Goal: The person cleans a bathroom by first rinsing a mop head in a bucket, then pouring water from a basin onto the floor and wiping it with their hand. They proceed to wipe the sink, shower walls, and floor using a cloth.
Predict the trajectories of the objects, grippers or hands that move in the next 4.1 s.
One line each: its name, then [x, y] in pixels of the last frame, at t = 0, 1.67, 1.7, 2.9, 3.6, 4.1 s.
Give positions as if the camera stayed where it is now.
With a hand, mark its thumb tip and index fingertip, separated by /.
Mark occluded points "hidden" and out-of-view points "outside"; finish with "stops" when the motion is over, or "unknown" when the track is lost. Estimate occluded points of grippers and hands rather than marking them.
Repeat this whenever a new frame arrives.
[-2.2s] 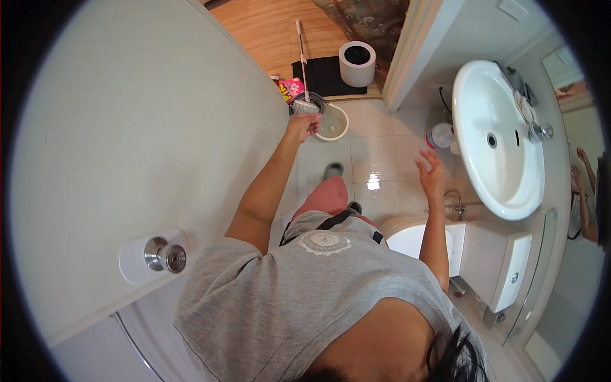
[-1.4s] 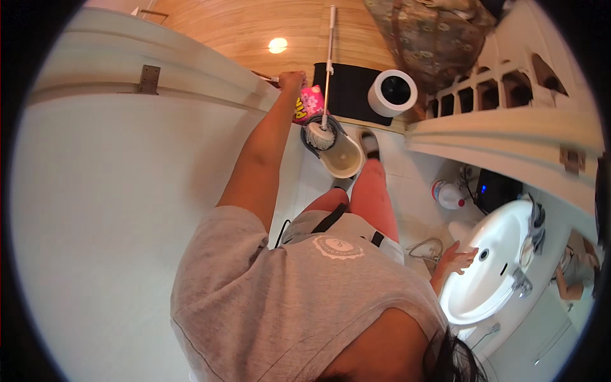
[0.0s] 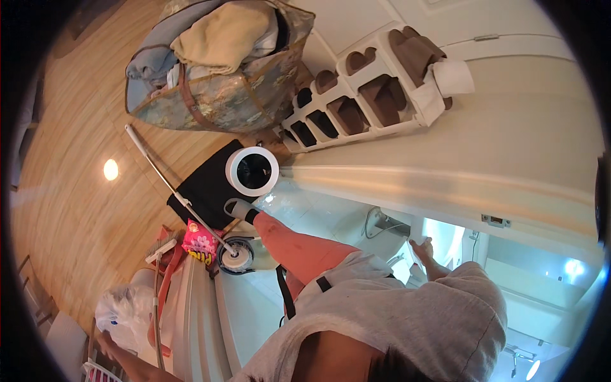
gray cleaning cloth: [456, 168] [456, 168] [459, 169] [450, 162] [485, 179] [438, 307]
left hand: [99, 328]/[99, 336] [442, 175]/[451, 165] [446, 169]/[459, 158] [440, 159]/[448, 149] [497, 167]/[500, 162] [447, 305]/[450, 307]
right hand: [411, 241]/[427, 238] [419, 255]/[416, 257] [419, 256]/[417, 259] [420, 255]/[418, 260] [420, 254]/[418, 256] [434, 304]/[431, 293]

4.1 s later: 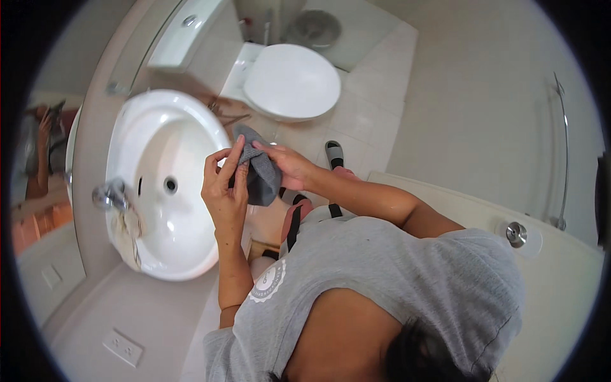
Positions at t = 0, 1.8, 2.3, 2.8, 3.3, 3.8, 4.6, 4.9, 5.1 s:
gray cleaning cloth: [258, 170] [518, 90] [489, 0] hidden hidden hidden outside outside outside
right hand: [257, 141]/[243, 150] [500, 90]/[511, 82] [494, 8]/[496, 2] unknown

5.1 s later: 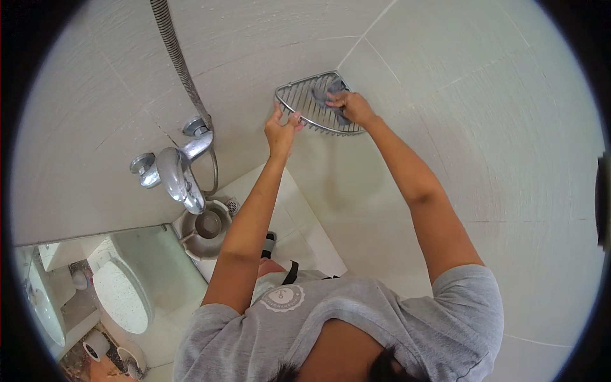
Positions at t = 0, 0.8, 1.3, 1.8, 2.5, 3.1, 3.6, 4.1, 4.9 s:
gray cleaning cloth: [331, 96] hidden hidden hidden hidden [137, 155] [159, 179] [204, 181] [317, 111]

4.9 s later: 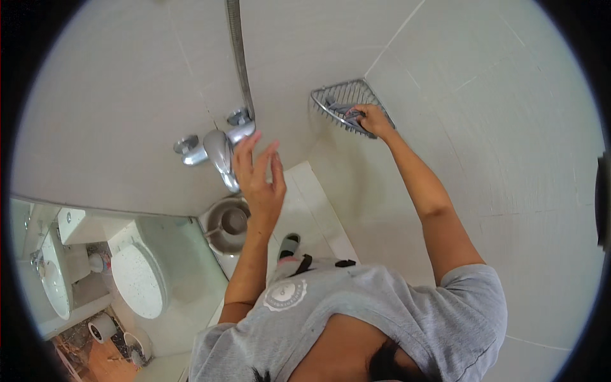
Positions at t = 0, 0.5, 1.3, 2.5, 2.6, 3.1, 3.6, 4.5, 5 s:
gray cleaning cloth: [347, 114] [284, 79] hidden [559, 263] hidden [415, 275] [492, 244] [417, 162] [393, 131]
left hand: [274, 161]/[276, 147] [273, 165]/[277, 151] [356, 147]/[364, 134] [488, 246]/[501, 251] [488, 252]/[500, 256] [455, 253]/[465, 255] [435, 233]/[443, 231] [377, 248]/[384, 242] [334, 234]/[337, 227]
right hand: [358, 115]/[349, 106] [270, 87]/[257, 75] unknown

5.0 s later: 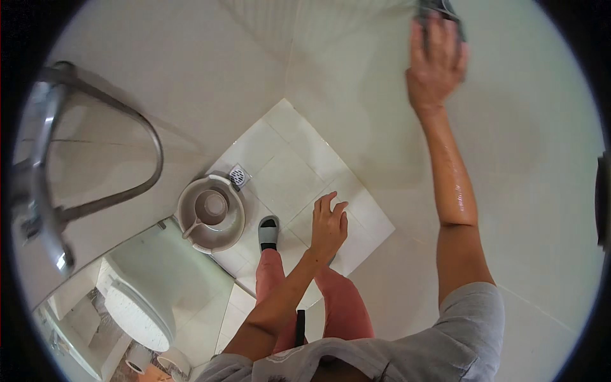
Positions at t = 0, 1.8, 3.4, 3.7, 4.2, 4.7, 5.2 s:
gray cleaning cloth: [439, 14] hidden [358, 169] [434, 227] [502, 236] hidden hidden
left hand: [341, 214]/[345, 203] [334, 220]/[335, 214] [325, 223]/[327, 219] [333, 221]/[336, 216] [471, 245]/[481, 239] unknown

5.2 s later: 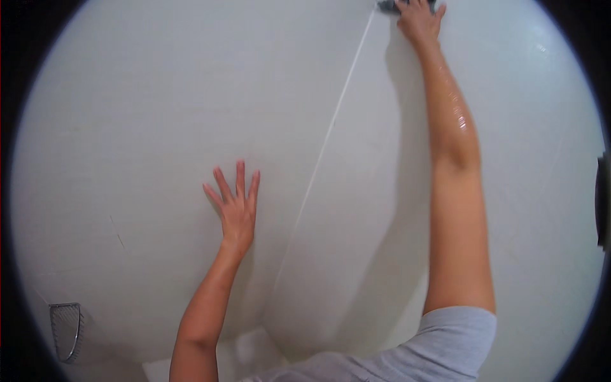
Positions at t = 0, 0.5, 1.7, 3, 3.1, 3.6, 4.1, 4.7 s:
gray cleaning cloth: [398, 6] [330, 274] hidden [443, 363] [502, 320] [341, 357] [411, 146] [314, 325]
left hand: [237, 204]/[256, 169] [243, 205]/[259, 170] [448, 307]/[492, 286] [317, 348]/[331, 332] [317, 346]/[327, 329] [284, 362]/[282, 344] [320, 372]/[314, 359] outside/[295, 376]
right hand: [408, 15]/[402, 2] [339, 287]/[333, 284] unknown

